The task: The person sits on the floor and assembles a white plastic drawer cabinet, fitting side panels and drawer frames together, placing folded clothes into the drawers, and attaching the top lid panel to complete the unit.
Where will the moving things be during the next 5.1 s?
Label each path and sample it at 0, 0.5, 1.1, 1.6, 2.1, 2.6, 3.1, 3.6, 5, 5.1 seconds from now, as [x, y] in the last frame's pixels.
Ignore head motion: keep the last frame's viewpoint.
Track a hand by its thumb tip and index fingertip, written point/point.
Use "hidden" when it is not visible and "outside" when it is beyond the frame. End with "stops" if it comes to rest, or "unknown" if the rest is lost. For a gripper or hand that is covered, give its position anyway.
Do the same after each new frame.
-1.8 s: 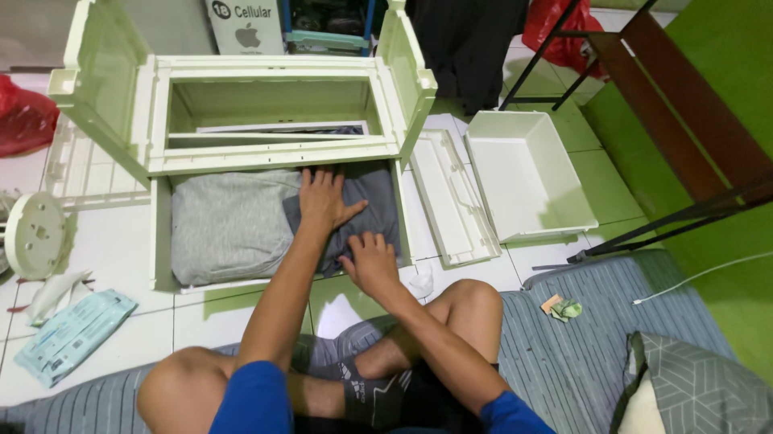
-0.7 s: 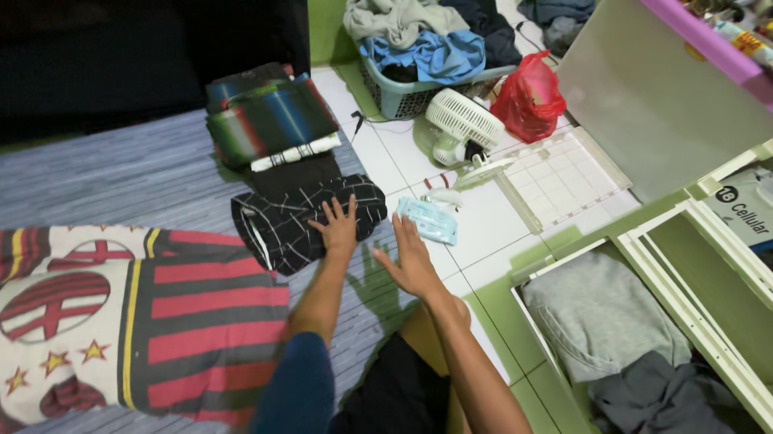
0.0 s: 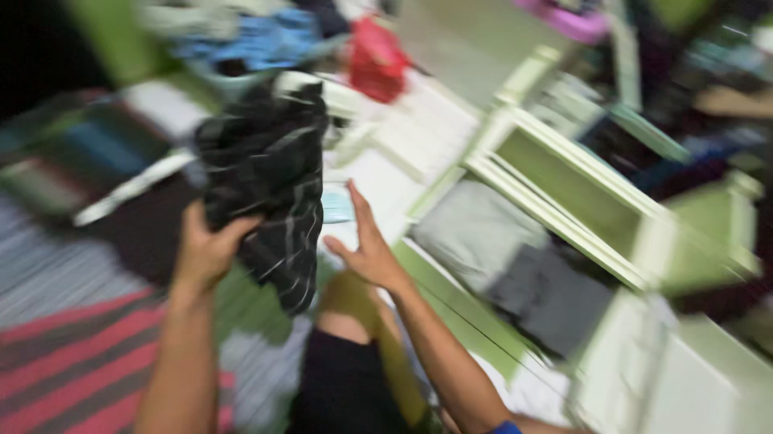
black checked shirt: [266, 181] [481, 266] [528, 341] [499, 301] [484, 272] [507, 264] [548, 282] [574, 285] [574, 279] [575, 277]
left hand: [253, 220]/[244, 193] [440, 285]/[439, 265] [497, 289]/[500, 276] [473, 274]/[462, 259] [445, 251]/[434, 234] [465, 276]/[453, 254] [492, 275]/[462, 253] [510, 287]/[523, 251] [522, 267]/[519, 237] [528, 256]/[531, 233]
right hand: [325, 244]/[352, 186] [484, 350]/[551, 294] [535, 339]/[518, 325] [512, 345]/[513, 330] [562, 360]/[527, 329] [536, 373]/[522, 350] [579, 300]/[571, 290] [513, 284]/[538, 265] [521, 282]/[564, 265] [484, 297]/[535, 259]

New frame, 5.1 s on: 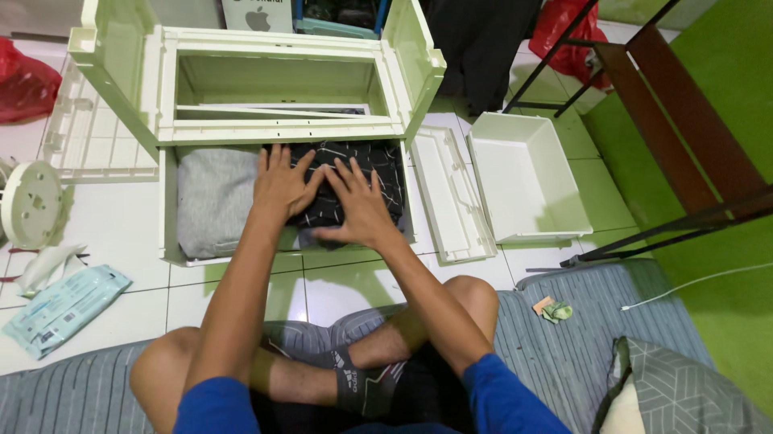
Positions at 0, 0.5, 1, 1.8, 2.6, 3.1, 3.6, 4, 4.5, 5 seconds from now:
black checked shirt: [338, 183] [347, 182] [346, 170] [346, 170] [330, 128] [332, 143] stops
white plastic drawer with clothes: [287, 203] [287, 203] [287, 203] [294, 195] [292, 196] [294, 199] [299, 219] [303, 219] [300, 217] [302, 212]
left hand: [326, 169]/[313, 144] [318, 169]/[311, 145] [322, 160]/[312, 156] [328, 173]/[315, 142] [343, 179]/[321, 147] [342, 196]/[327, 152] [192, 211]/[155, 205] [187, 225]/[154, 182] [182, 220]/[166, 208] [213, 231]/[180, 235]
right hand: [317, 237]/[329, 169] [321, 223]/[336, 200] [312, 245]/[306, 240] [305, 225]/[297, 234] [339, 197]/[338, 172] [333, 205]/[340, 169] [430, 203]/[450, 197] [414, 204]/[421, 214] [414, 199]/[431, 197] [404, 201]/[410, 200]

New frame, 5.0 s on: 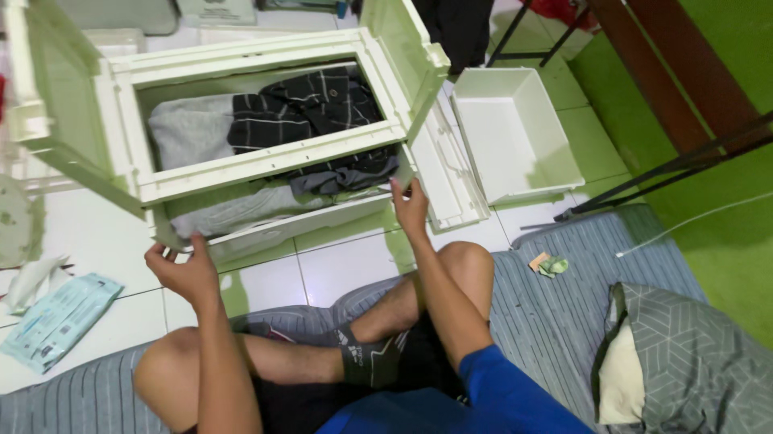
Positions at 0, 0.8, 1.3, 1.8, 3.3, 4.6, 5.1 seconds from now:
white drawer front panel: [447, 166] [451, 161] [464, 123] [600, 145] [321, 296] [303, 264] [314, 251]
left hand: [193, 226]/[159, 233] [361, 262]/[322, 245] [390, 252]/[375, 229] [479, 202]/[472, 164] [207, 282]/[217, 293] [178, 290]/[166, 251] [188, 270]/[194, 245]
right hand: [390, 171]/[396, 169] [418, 207]/[432, 197] [475, 163]/[474, 163] [660, 265]/[631, 255] [459, 229]/[429, 206] [410, 197]/[397, 184] [413, 190]/[404, 191]

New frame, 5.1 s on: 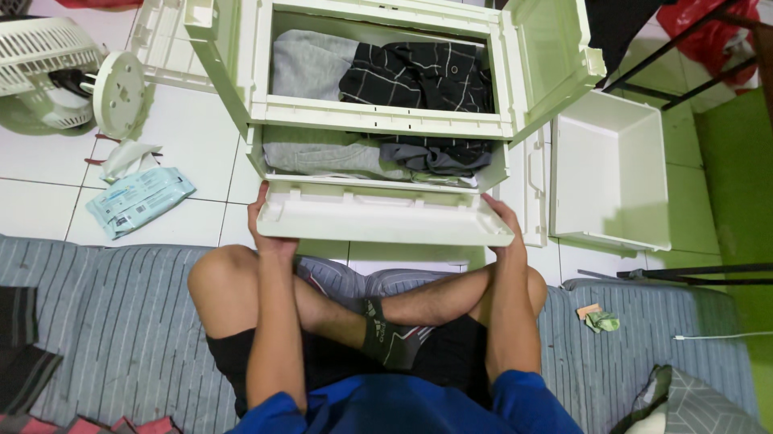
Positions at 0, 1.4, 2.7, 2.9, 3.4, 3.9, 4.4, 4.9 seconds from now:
white drawer front panel: [382, 213] [374, 277] [358, 264] stops
white wet wipe: [127, 158] [137, 167] [286, 214] [318, 221] [295, 202] [294, 192] [401, 198] [470, 198]
light blue wet wipes pack: [140, 201] [160, 205] [198, 226] stops
left hand: [259, 191]/[270, 170] [143, 169]/[121, 157] [286, 212]/[284, 214] [289, 197]/[277, 189] [281, 188]/[264, 171] [262, 162]/[253, 153] [251, 165]/[241, 151] [254, 171]/[248, 171]
right hand: [486, 189]/[475, 187] [440, 234]/[439, 208] [289, 223]/[285, 208] [318, 216]/[312, 213] [293, 193]/[290, 181] [303, 175]/[313, 169] [417, 183]/[415, 182] [482, 189]/[495, 188]

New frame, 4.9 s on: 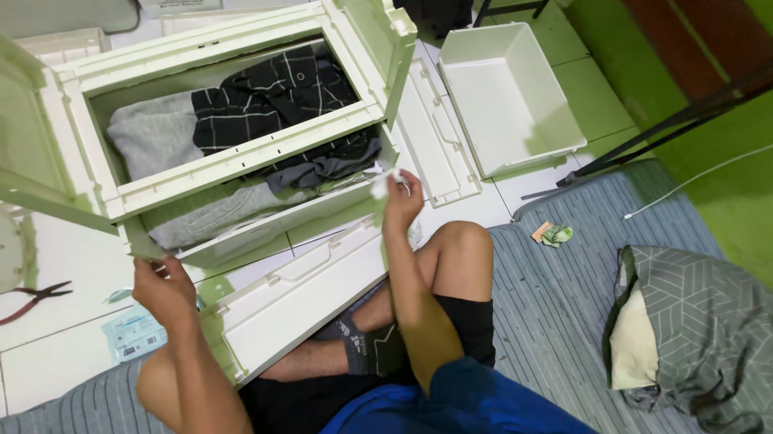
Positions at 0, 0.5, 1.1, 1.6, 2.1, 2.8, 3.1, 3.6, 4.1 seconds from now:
white wet wipe: [386, 182] [390, 189] [225, 231] [314, 196] [384, 145] [391, 187] [348, 206] [223, 250] [184, 257]
left hand: [167, 253]/[160, 256] [174, 250]/[170, 257] [178, 246]/[178, 260] [177, 250]/[174, 257] [174, 252]/[177, 263] [171, 250]/[175, 264] [173, 248]/[174, 258] [179, 246]/[180, 252] [168, 266]/[162, 259]
right hand: [393, 169]/[405, 162] [397, 188]/[401, 181] [234, 243]/[214, 236] [330, 201]/[317, 197] [401, 149]/[395, 140] [381, 184]/[379, 176] [332, 190]/[337, 183] [204, 244]/[204, 235] [177, 269]/[170, 254]

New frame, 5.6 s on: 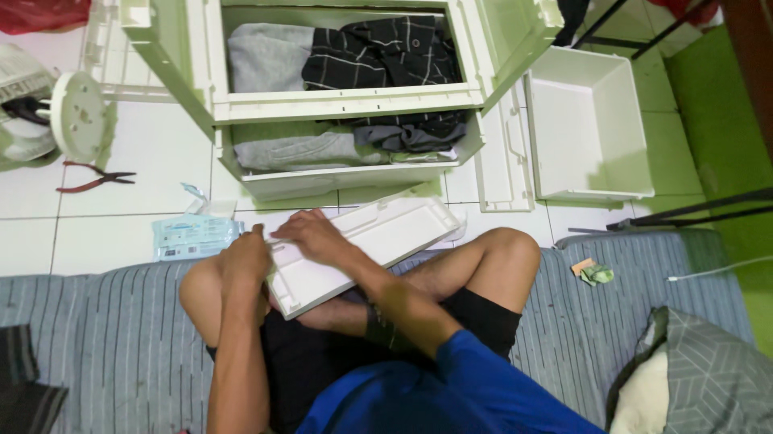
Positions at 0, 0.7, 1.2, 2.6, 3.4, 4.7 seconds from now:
white drawer front panel: [360, 251] [348, 255] [337, 254] [364, 197] [346, 211] [357, 229]
white wet wipe: [273, 235] [330, 182] [463, 198] hidden hidden hidden
left hand: [258, 244]/[258, 228] [262, 239]/[267, 229] [219, 232]/[229, 220] [231, 178]/[245, 167] [213, 207]/[220, 187] [221, 227]/[225, 196]
right hand: [297, 240]/[278, 237] [349, 184]/[333, 170] [464, 202]/[458, 190] [499, 176]/[475, 173] [490, 191]/[477, 170] [495, 209]/[477, 189]

